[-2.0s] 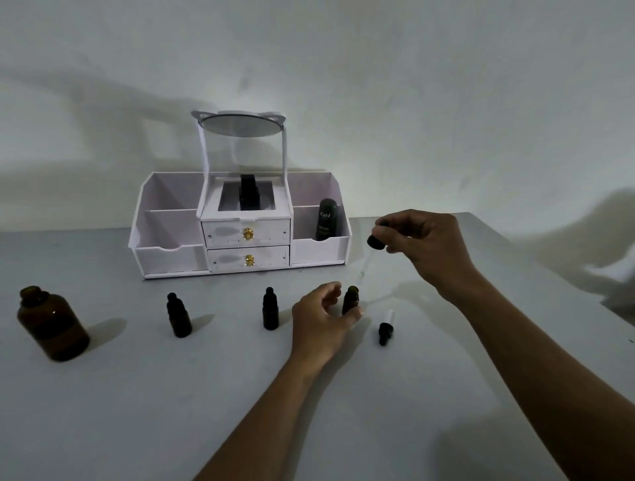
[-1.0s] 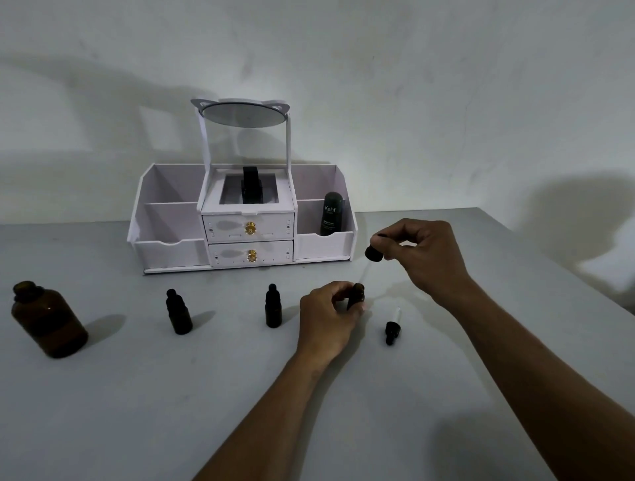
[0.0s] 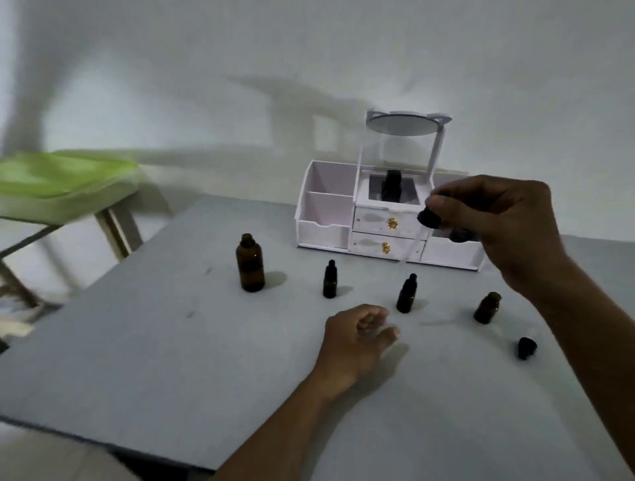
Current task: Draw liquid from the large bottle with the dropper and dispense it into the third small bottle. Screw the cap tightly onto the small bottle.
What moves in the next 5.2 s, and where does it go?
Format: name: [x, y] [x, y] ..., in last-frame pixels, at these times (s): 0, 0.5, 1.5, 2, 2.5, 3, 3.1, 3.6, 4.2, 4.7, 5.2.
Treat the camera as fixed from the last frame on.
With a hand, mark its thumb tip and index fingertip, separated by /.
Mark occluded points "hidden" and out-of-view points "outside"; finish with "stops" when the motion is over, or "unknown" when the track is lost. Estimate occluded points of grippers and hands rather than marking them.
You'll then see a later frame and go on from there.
large black dropper cap with long glass pipette: [430, 217] [277, 196] [249, 239] stops
small black dropper cap with short glass pipette: [527, 346] [527, 346] [527, 346] [527, 346] [527, 346] [527, 346] [527, 346] [552, 303] [519, 276] [495, 292] [492, 293]
left hand: [401, 331]/[391, 315] [252, 291]/[237, 274] [258, 271]/[243, 254] [256, 276]/[242, 257] [272, 305]/[264, 294] [456, 342]/[444, 322] [473, 338]/[458, 316] [488, 322]/[472, 295] [502, 314]/[481, 288] [496, 310]/[493, 296] [492, 309]/[493, 297]
right hand: [432, 200]/[433, 196] [271, 182]/[271, 175] [239, 227]/[242, 221] [241, 231]/[245, 214] [366, 271]/[368, 257] [536, 338]/[530, 317] [546, 350]/[530, 326] [549, 307]/[545, 297] [522, 275]/[525, 266] [493, 293]/[496, 285] [484, 301]/[494, 289]

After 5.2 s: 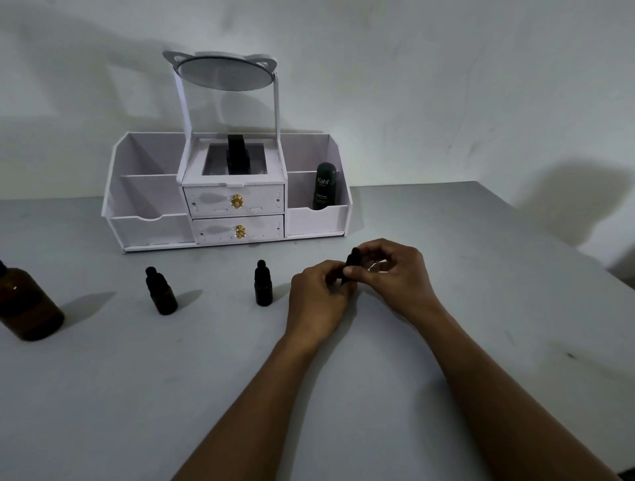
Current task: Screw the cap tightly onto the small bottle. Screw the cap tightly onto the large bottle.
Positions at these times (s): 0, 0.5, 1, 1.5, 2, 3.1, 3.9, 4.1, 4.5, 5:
left hand: [355, 277]/[354, 263] [355, 278]/[354, 262] [356, 276]/[354, 262] [357, 277]/[352, 260] [356, 278]/[354, 263] [356, 286]/[337, 262] [6, 326]/outside [19, 318]/outside [29, 314]/outside [29, 313]/outside
right hand: [346, 271]/[353, 255] [349, 264]/[353, 249] [353, 262]/[355, 244] [358, 262]/[353, 245] [354, 263]/[354, 246] [366, 250]/[377, 235] outside outside outside outside

